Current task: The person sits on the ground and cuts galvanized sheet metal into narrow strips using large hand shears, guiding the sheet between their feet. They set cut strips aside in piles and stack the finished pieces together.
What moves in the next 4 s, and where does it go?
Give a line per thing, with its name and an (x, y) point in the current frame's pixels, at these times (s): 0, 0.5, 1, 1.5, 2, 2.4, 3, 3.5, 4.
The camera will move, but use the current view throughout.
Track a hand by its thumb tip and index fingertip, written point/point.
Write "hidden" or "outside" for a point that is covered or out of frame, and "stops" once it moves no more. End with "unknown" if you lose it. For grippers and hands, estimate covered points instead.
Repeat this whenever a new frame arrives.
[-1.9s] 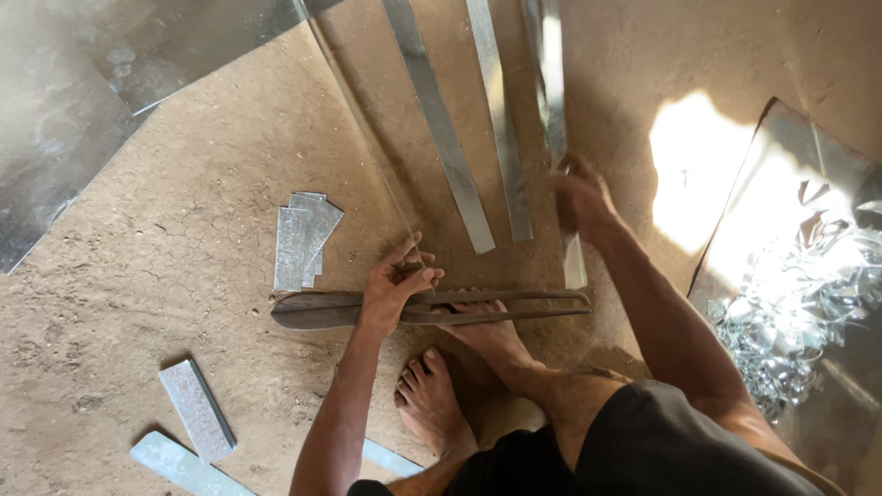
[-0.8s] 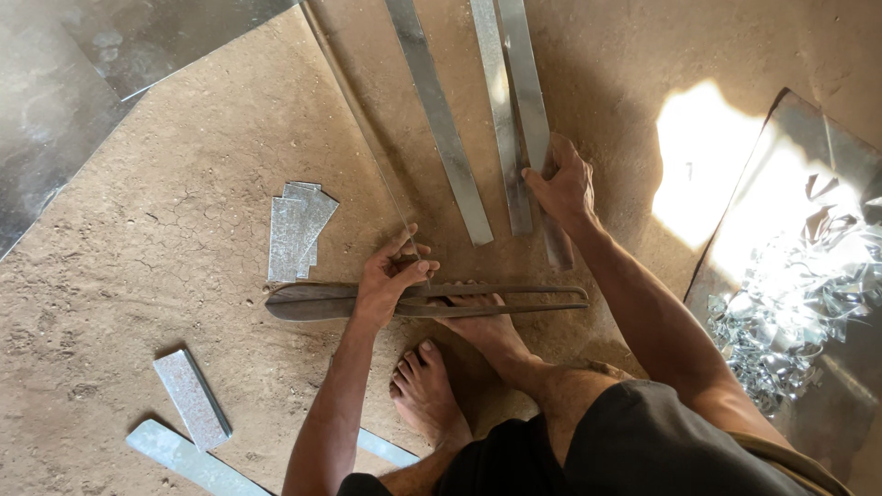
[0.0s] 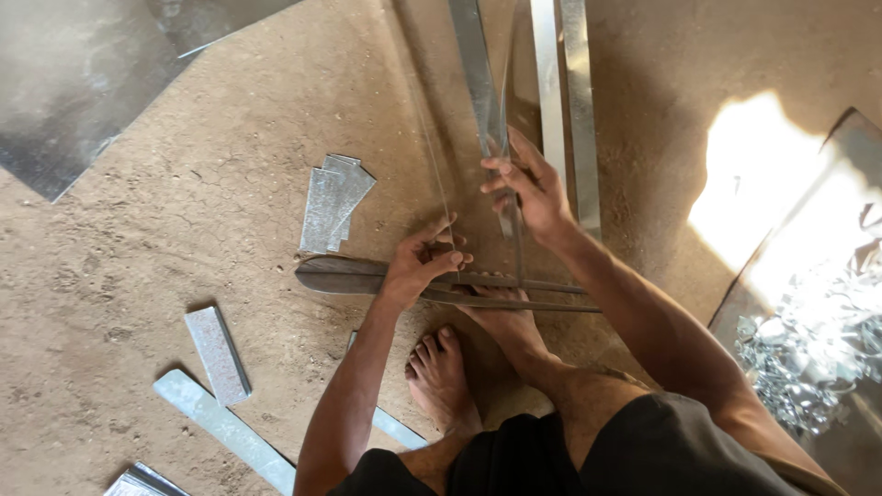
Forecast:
long galvanized strip: (430, 138) (365, 126) (290, 119) (326, 167) (383, 193) (388, 187) (387, 183) (354, 201) (344, 165)
long galvanized strip: (509, 124) (443, 132) (276, 115) (329, 167) (384, 193) (389, 186) (389, 183) (354, 201) (344, 165)
left hand: (457, 257)/(452, 218) (398, 250)/(398, 210) (338, 236)/(342, 199) (370, 256)/(369, 222) (394, 258)/(394, 224) (399, 252)/(399, 218) (403, 275)/(397, 259) (335, 257)/(323, 229) (358, 190)/(338, 158)
right hand: (498, 154)/(505, 112) (439, 204)/(449, 161) (290, 146)/(294, 146) (315, 204)/(319, 165) (392, 307)/(394, 232) (395, 272)/(397, 227) (409, 257)/(409, 244) (366, 271)/(362, 272) (370, 273)/(377, 272)

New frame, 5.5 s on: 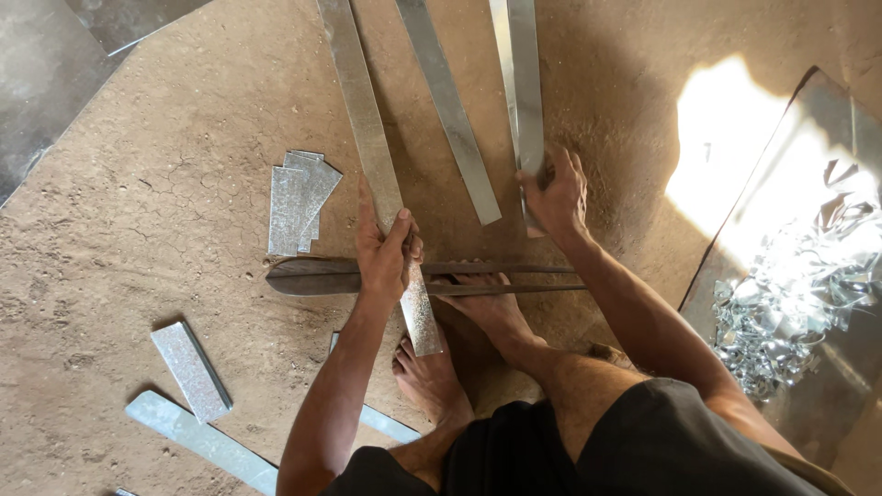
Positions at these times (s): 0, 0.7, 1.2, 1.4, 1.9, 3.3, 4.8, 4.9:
long galvanized strip: (378, 165) (394, 151) (368, 98) (359, 82) (337, 91) (283, 212) stops
long galvanized strip: (378, 165) (393, 152) (380, 105) (378, 88) (375, 83) (388, 119) (393, 137) (394, 138)
long shiny metal strip: (506, 76) (554, 35) (475, 138) stops
long shiny metal strip: (528, 110) (587, 65) (490, 172) stops
fanned stack of short metal pieces: (300, 201) (300, 201) (300, 201) (300, 201) (319, 168) (462, 175) stops
short blue-green metal template: (335, 342) (335, 342) (335, 342) (335, 342) (335, 342) (339, 360) (384, 201) (386, 202)
left hand: (407, 215)/(363, 179) (422, 209)/(379, 173) (402, 133)/(353, 91) (396, 111)/(347, 71) (324, 200)/(273, 169) (342, 371)/(334, 373) (412, 202)/(381, 167) (412, 203)/(380, 166)
right hand: (515, 168)/(540, 134) (582, 159)/(613, 111) (444, 255)/(433, 255) (430, 235)/(428, 232) (403, 165)/(397, 160) (400, 180)/(406, 178) (420, 262)/(415, 234) (421, 262)/(417, 237)

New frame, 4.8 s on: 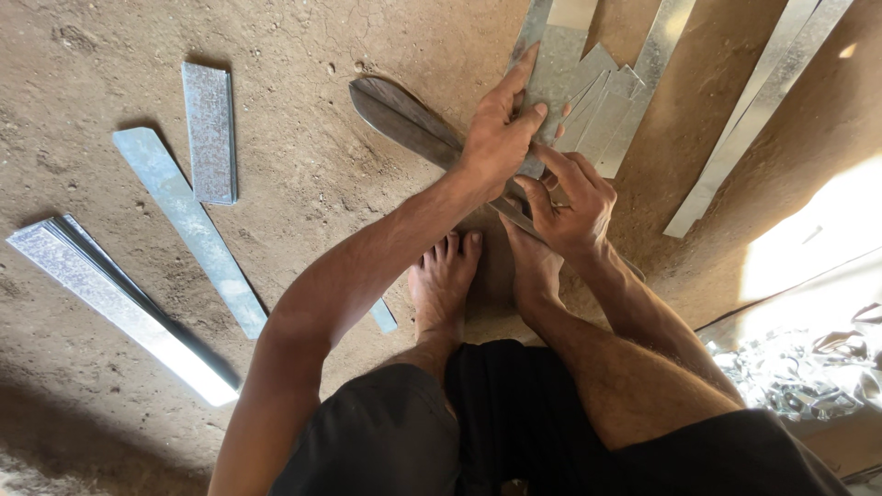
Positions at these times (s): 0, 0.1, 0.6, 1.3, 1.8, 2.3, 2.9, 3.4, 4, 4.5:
large hand shears: (496, 196) (496, 196) (485, 171) (498, 147) (495, 146) (495, 190) (495, 190) (495, 190) (495, 190) (524, 173)
long galvanized strip: (571, 19) (571, 22) (447, 10) (416, 4) (442, 9) (446, 16) outside (580, 21) (583, 30) (399, 20)
short blue-green metal template: (551, 90) (553, 92) (376, 103) (342, 99) (360, 111) (304, 143) (376, 102) (548, 101) (549, 114) (331, 110)
left hand: (542, 108)/(534, 46) (542, 109)/(535, 44) (359, 102)/(375, 59) (345, 109)/(357, 64) (362, 122)/(374, 70) (317, 176)/(277, 120) (409, 82)/(387, 23) (574, 117)/(542, 20) (541, 116)/(533, 55) (334, 110)/(338, 54)
right hand: (519, 177)/(539, 146) (520, 177)/(537, 150) (575, 264)/(614, 234) (604, 270)/(598, 255) (598, 255)/(607, 251) (555, 172)/(560, 168) (474, 88)/(458, 83) (520, 213)/(558, 150) (511, 204)/(533, 173) (623, 321)/(618, 290)

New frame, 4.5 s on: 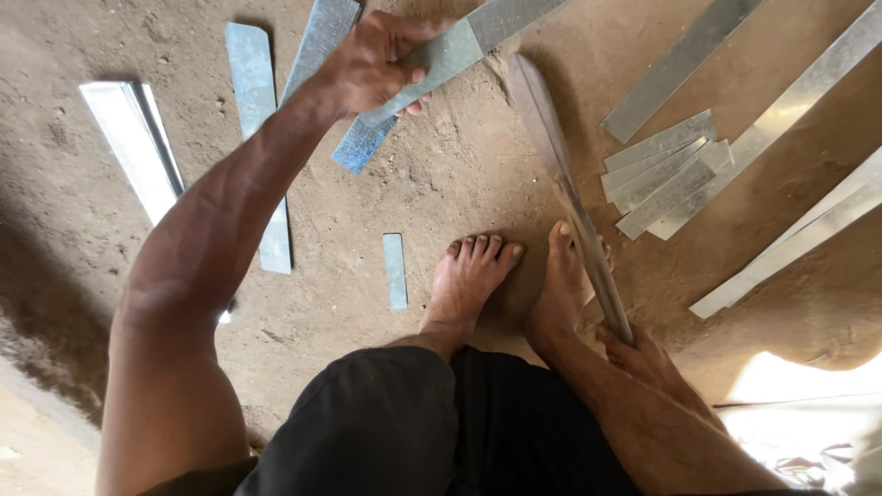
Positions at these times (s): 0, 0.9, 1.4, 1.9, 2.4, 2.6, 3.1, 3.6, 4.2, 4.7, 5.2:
large hand shears: (568, 190) (547, 181) (580, 199) (580, 199) (580, 199) (580, 199) (580, 199) (581, 195) (569, 186) (590, 207) (590, 207)
long galvanized strip: (513, 14) (565, 26) (544, 64) (599, 79) (658, 94) (662, 94) (635, 105) (604, 88) (561, 65) (589, 47) (595, 58)
short blue-green metal template: (433, 66) (404, 65) (374, 75) (496, 71) (612, 155) (620, 153) (604, 144) (451, 69) (484, 110) (390, 114) (409, 106)
short galvanized rectangle: hidden hidden (400, 102) (399, 116) (399, 131) (399, 131) (399, 131) (399, 131) (399, 131) hidden hidden
left hand: (423, 72)/(445, 24) (412, 104)/(398, 27) (387, 114)/(356, 39) (536, 72)/(534, 28) (626, 173)/(627, 100) (614, 167)/(624, 110) (591, 139)/(606, 94) (436, 70)/(455, 38) (470, 115)/(495, 65) (382, 138)/(374, 80) (432, 151)/(397, 79)
right hand: (605, 356)/(608, 328) (602, 314)/(625, 302) (547, 76)/(536, 44) (555, 93)/(556, 86) (554, 239)/(596, 211) (559, 227)/(597, 204) (557, 248)/(603, 218) (615, 361)/(618, 335) (611, 319)/(620, 317) (719, 133)/(710, 119) unknown

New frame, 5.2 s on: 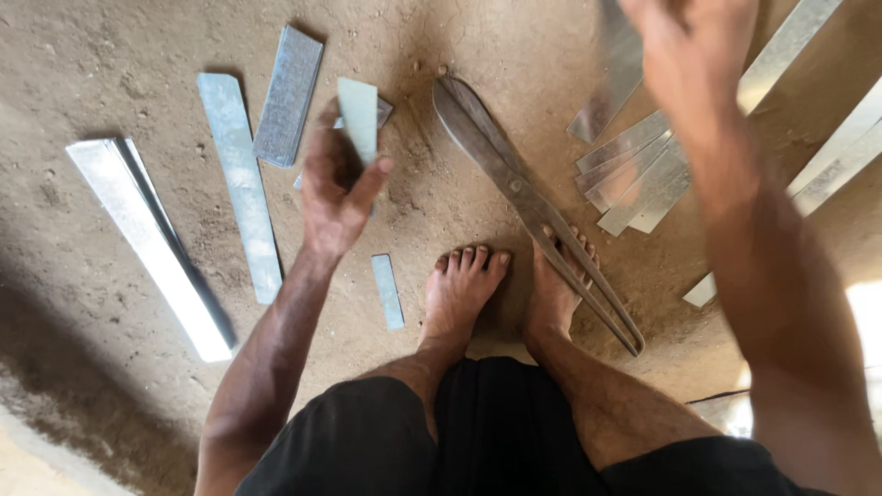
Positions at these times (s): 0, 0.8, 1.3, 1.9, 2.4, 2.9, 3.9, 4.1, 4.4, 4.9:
large hand shears: (518, 187) (518, 187) (518, 187) (518, 187) (528, 191) (536, 187) (544, 205) stops
long galvanized strip: (604, 102) (604, 102) (604, 102) (604, 102) (604, 102) (604, 102) (667, 34) (624, 61) (628, 73) (610, 100)
long galvanized strip: (527, 61) (540, 74) (549, 72) (564, 76) (436, 53) (508, 70) (509, 54) stops
short blue-green metal template: (360, 124) (525, 146) (532, 138) (538, 136) (387, 85) (437, 120) (388, 105) (527, 133) (573, 155) (573, 167)
short galvanized rectangle: (356, 135) (333, 159) (333, 159) (333, 159) (333, 159) (333, 159) hidden hidden hidden hidden
left hand: (386, 163)/(346, 101) (524, 145)/(515, 86) (524, 148)/(524, 103) (523, 142)/(531, 103) (364, 101)/(385, 54) (417, 130)/(447, 86) (401, 135)/(384, 72) (533, 161)/(522, 97) (588, 173)/(583, 100) (558, 188)/(570, 125)

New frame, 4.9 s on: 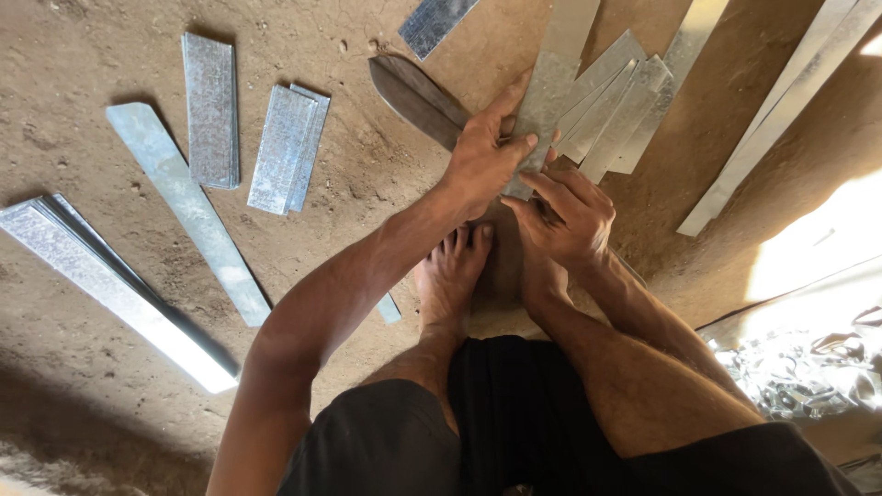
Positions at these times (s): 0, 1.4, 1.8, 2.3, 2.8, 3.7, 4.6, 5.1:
large hand shears: (449, 127) (509, 138) (490, 156) (490, 156) (490, 156) (488, 159) (509, 143) (495, 164)
long galvanized strip: (569, 34) (456, 3) (455, 5) (442, 48) (576, 15) (501, 16) (469, 6) (462, 14)
short blue-green metal template: (543, 117) (383, 100) (298, 129) (288, 111) (531, 115) (444, 72) (391, 103) (300, 140)
short galvanized rectangle: hidden hidden (281, 129) (258, 182) (258, 182) (258, 182) (258, 182) hidden
left hand: (532, 143)/(531, 71) (371, 120)/(379, 58) (296, 157)/(264, 101) (311, 153)/(259, 98) (552, 136)/(527, 58) (419, 99)/(435, 55) (378, 116)/(386, 59) (299, 169)/(266, 116)
right hand: (505, 201)/(526, 175) (596, 256)/(610, 254) (566, 189)/(569, 177) (455, 44)/(428, 46) (501, 230)/(544, 164) (548, 251)/(580, 213) (598, 263)/(611, 264) (537, 148)/(531, 127)

